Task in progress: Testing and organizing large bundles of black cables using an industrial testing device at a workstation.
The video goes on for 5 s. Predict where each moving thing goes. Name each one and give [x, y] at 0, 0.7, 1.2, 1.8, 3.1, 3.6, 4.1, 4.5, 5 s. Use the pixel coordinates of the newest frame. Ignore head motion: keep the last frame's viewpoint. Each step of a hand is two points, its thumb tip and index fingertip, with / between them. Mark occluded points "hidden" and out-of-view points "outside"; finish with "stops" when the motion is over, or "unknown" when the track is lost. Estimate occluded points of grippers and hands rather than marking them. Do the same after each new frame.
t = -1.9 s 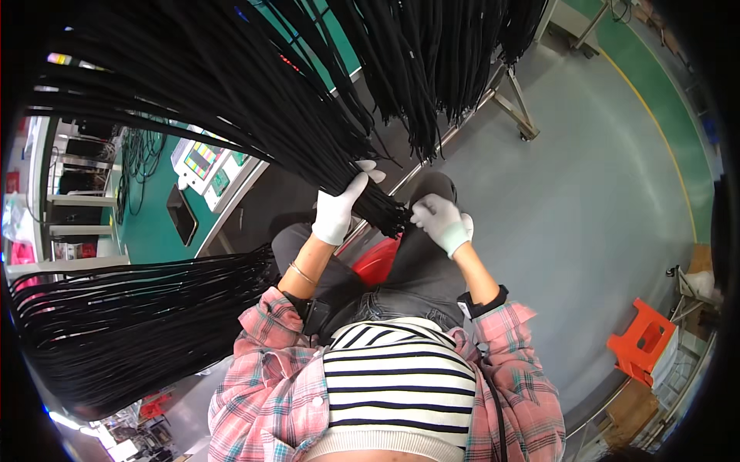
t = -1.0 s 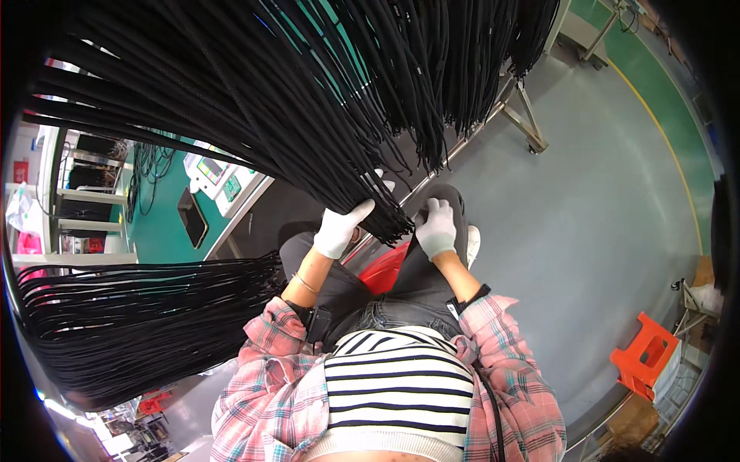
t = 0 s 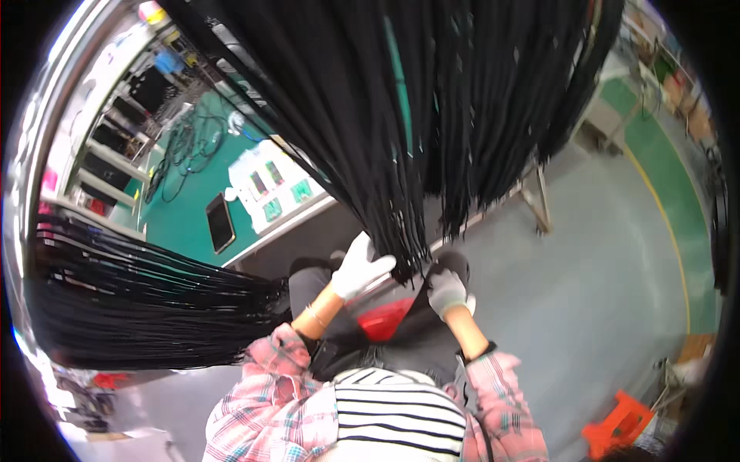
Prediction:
large black cable bundle: [341, 110] [301, 60] [353, 11] [325, 23] [325, 23] [297, 46] [337, 24] [344, 99] [248, 0]
left hand: [392, 260]/[388, 220] [357, 238]/[347, 210] [396, 277]/[401, 234] [322, 236]/[321, 215] [315, 248]/[323, 206] [371, 193]/[369, 169] [340, 232]/[329, 192] [321, 265]/[302, 222] [337, 216]/[317, 159]
right hand: [431, 287]/[434, 281] outside [346, 78]/[344, 29] [298, 103]/[291, 54] [410, 97]/[415, 64] [446, 192]/[439, 179] [420, 254]/[421, 237] [414, 241]/[412, 219] [415, 168]/[404, 135]

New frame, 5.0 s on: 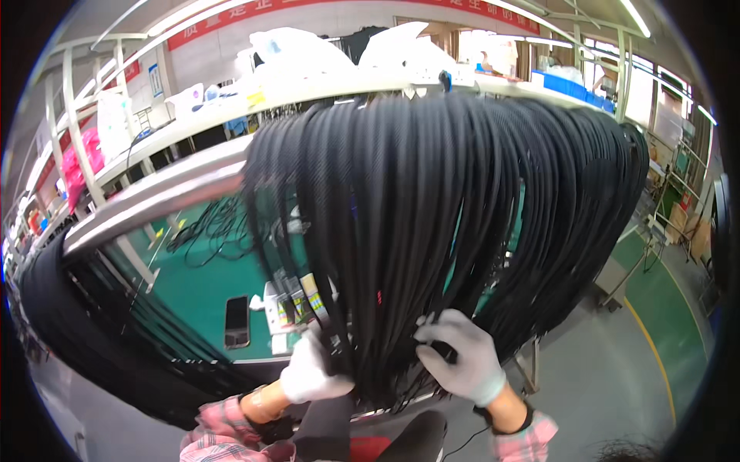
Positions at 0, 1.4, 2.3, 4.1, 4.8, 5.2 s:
large black cable bundle: [370, 231] [549, 166] [513, 188] [597, 178] [545, 214] [522, 233]
small black cable bundle: hidden [585, 176] [565, 182] [588, 166] [602, 176] [602, 176]
left hand: [355, 366]/[349, 313] [515, 153]/[482, 107] [476, 149]/[452, 122] [545, 131]/[541, 80] [572, 147]/[545, 115] [570, 159]/[540, 109]
right hand: [428, 348]/[427, 325] [444, 349]/[438, 336] [452, 260]/[444, 254] [558, 279]/[571, 256] [477, 319]/[468, 295] [476, 280]/[460, 270]

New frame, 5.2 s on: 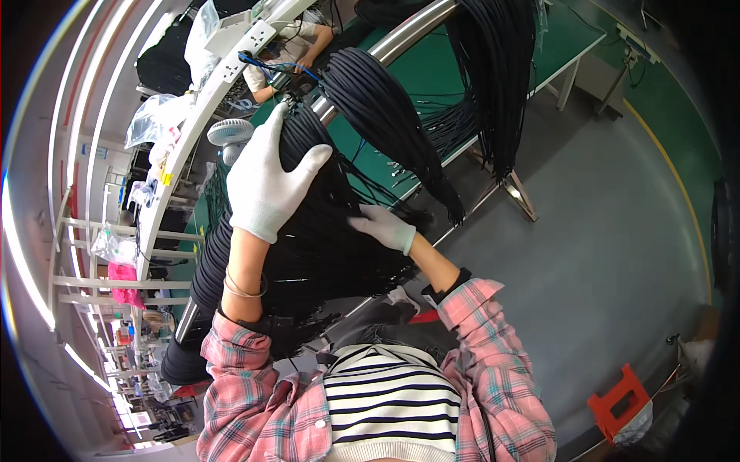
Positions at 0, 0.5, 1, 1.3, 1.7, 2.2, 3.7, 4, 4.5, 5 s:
large black cable bundle: [312, 231] [315, 229] [328, 223] [322, 224] [323, 209] [348, 205] [309, 221] stops
small black cable bundle: [387, 118] [387, 118] [387, 118] [384, 115] [373, 118] [394, 144] hidden hidden hidden hidden
black cable bundle with metal plugs: [185, 360] [185, 360] [185, 360] [185, 360] [185, 360] [185, 360] [185, 360] [185, 360] [199, 354] [194, 358]
left hand: [328, 145]/[284, 106] [332, 154]/[275, 94] [311, 128]/[288, 108] [305, 136]/[278, 111] [306, 125]/[272, 86] [368, 88]/[324, 80] [237, 290]/[183, 276] [223, 334]/[191, 365] [221, 333]/[210, 341] [191, 354]/[180, 355]
right hand: [354, 213]/[351, 198] [378, 204]/[382, 179] [386, 237]/[382, 210] [420, 177]/[433, 149] [383, 145]/[394, 129] [400, 172]/[414, 156] [460, 242]/[460, 226] [350, 308]/[326, 299] [172, 310]/[152, 314] [209, 334]/[182, 323]

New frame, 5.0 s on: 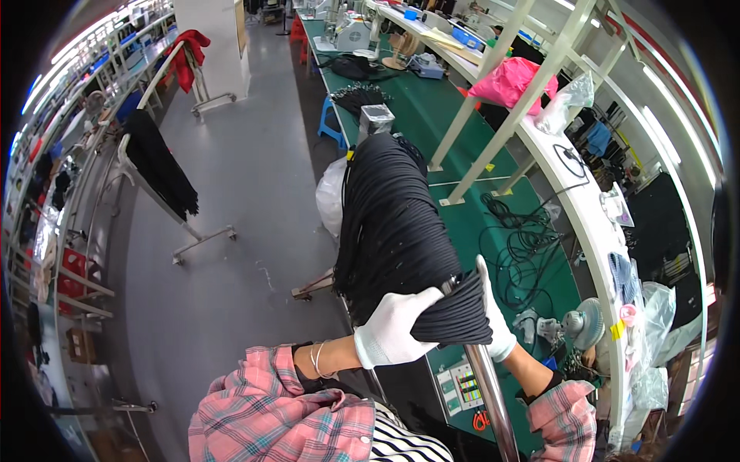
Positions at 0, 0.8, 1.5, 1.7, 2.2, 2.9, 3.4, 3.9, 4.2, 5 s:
black cable bundle with metal plugs: [399, 237] [377, 252] stops
red plastic stool: outside outside outside outside [308, 427] [334, 369] [344, 383] [344, 383] [344, 383] [349, 386]
left hand: [440, 334]/[443, 297] [348, 228]/[340, 179] [397, 437]/[396, 432] [371, 430]/[362, 423] [345, 379]/[338, 373] [354, 380]/[348, 375] [379, 366]/[380, 363] [389, 375]/[397, 373] [379, 379]/[389, 377] [311, 344]/[311, 338]
right hand: [446, 337]/[473, 265] [513, 314]/[520, 280] outside outside [296, 388]/[294, 390] [303, 399]/[300, 397] [379, 417]/[383, 410] [426, 401]/[440, 400] [424, 406]/[443, 407] [426, 418]/[439, 429]

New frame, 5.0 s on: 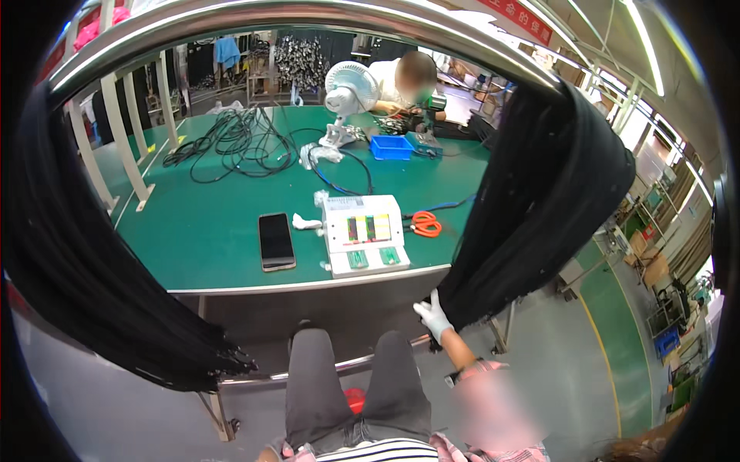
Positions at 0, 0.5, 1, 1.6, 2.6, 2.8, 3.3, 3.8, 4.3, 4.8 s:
large black cable bundle: [543, 208] [546, 225] [548, 203] [492, 216] [518, 198] [533, 187] [556, 188] [514, 231] [523, 210] [523, 210]
red plastic stool: [354, 400] [353, 397] [348, 397] [344, 394] [350, 383] stops
left hand: [289, 437]/[282, 435] [278, 417]/[273, 414] [276, 444]/[274, 440] [266, 380]/[267, 375] [252, 370]/[248, 364] [272, 378]/[265, 378] [329, 380]/[326, 375] [359, 326]/[368, 318] [383, 272]/[384, 249] [393, 266]/[383, 233]
right hand: [415, 305]/[435, 290] [411, 314]/[429, 300] [415, 310]/[427, 298] [407, 401]/[405, 405] [384, 309]/[394, 295] [397, 301]/[409, 292] [418, 309]/[435, 293] [568, 149]/[585, 123] [565, 63]/[557, 46] [572, 71]/[573, 55]

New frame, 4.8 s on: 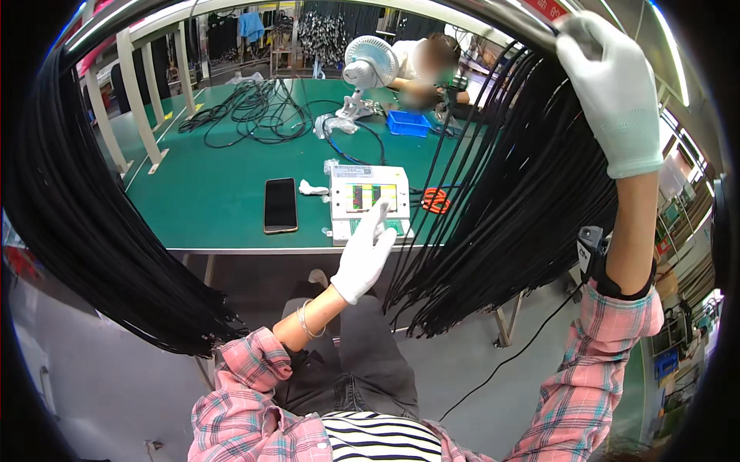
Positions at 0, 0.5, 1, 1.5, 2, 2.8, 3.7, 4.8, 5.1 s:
black braided cable: [457, 150] [401, 171] [411, 244] [370, 241] [393, 230] [371, 237] [264, 255] stops
black braided cable: hidden hidden hidden hidden hidden hidden [547, 219] [439, 191] [453, 252]
left hand: [392, 234]/[384, 202] [372, 288]/[375, 278] [364, 299]/[373, 301] [362, 285]/[364, 272] [363, 250]/[373, 261] [358, 237]/[372, 244] [409, 340]/[415, 325] [387, 314]/[401, 317] [381, 311]/[389, 315]
right hand: [567, 36]/[570, 24] [375, 249]/[375, 233] [383, 334]/[370, 320] [389, 272]/[381, 274] [396, 254]/[389, 256] [395, 245]/[392, 258] [405, 235]/[409, 237] [396, 269]/[389, 268] [381, 364]/[371, 361]

